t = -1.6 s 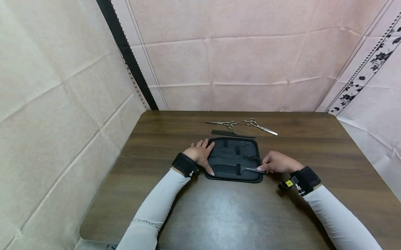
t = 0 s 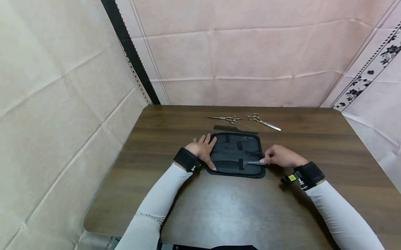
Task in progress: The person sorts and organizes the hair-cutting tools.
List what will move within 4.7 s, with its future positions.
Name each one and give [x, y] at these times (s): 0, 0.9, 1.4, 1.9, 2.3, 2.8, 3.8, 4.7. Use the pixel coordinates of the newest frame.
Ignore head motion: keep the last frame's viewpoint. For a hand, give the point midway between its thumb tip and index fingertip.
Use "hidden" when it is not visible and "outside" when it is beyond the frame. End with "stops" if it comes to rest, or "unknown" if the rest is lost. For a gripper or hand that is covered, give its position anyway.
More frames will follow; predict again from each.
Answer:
right hand: [266, 163] [262, 167] [261, 169] [264, 167] [263, 168] [262, 167] [260, 169] [260, 172]

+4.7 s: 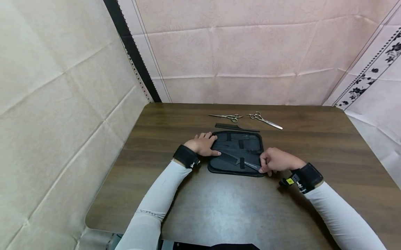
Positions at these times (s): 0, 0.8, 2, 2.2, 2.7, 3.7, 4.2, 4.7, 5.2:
black rat-tail comb: [237, 128] [237, 128] [237, 128] [237, 128] [237, 128] [244, 128] [256, 131] [267, 136] [276, 135]
right hand: [261, 171] [261, 172] [251, 129] [248, 127] [245, 129] [253, 131] [263, 135] [276, 141] [286, 139]

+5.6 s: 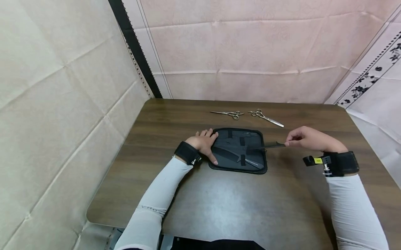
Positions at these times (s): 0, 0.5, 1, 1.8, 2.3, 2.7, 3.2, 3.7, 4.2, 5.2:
black rat-tail comb: [276, 145] [272, 152] [270, 153] [268, 150] [267, 150] [268, 149] [269, 152] [270, 159] [272, 163] [272, 163]
right hand: [285, 145] [282, 150] [279, 150] [275, 147] [275, 147] [274, 146] [276, 151] [277, 161] [276, 164] [272, 165]

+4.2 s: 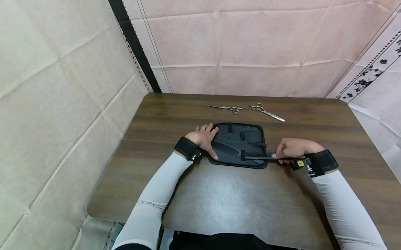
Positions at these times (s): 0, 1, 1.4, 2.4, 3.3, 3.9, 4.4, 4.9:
black rat-tail comb: [273, 158] [272, 158] [263, 158] [260, 157] [259, 157] [259, 157] [258, 157] [256, 157]
right hand: [276, 160] [273, 160] [267, 161] [265, 159] [263, 158] [273, 159] stops

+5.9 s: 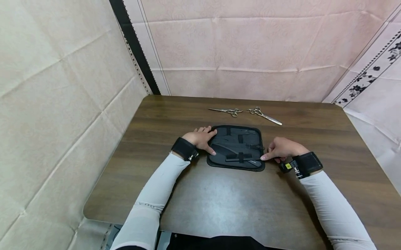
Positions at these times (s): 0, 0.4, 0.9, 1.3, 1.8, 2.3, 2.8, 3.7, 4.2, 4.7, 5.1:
black rat-tail comb: [253, 159] [252, 159] [251, 159] [250, 159] [249, 159] [248, 159] [248, 159] [246, 159] stops

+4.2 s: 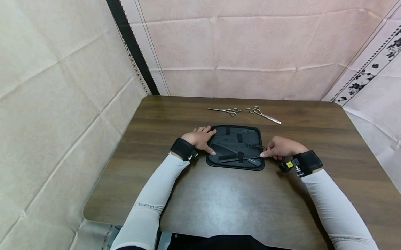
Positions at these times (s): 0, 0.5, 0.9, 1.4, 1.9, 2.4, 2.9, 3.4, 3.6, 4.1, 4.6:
black rat-tail comb: [245, 158] [245, 158] [244, 159] [240, 158] stops
right hand: [266, 157] [265, 157] [265, 157] [260, 157] [258, 157] [257, 157] [258, 155] [263, 155] stops

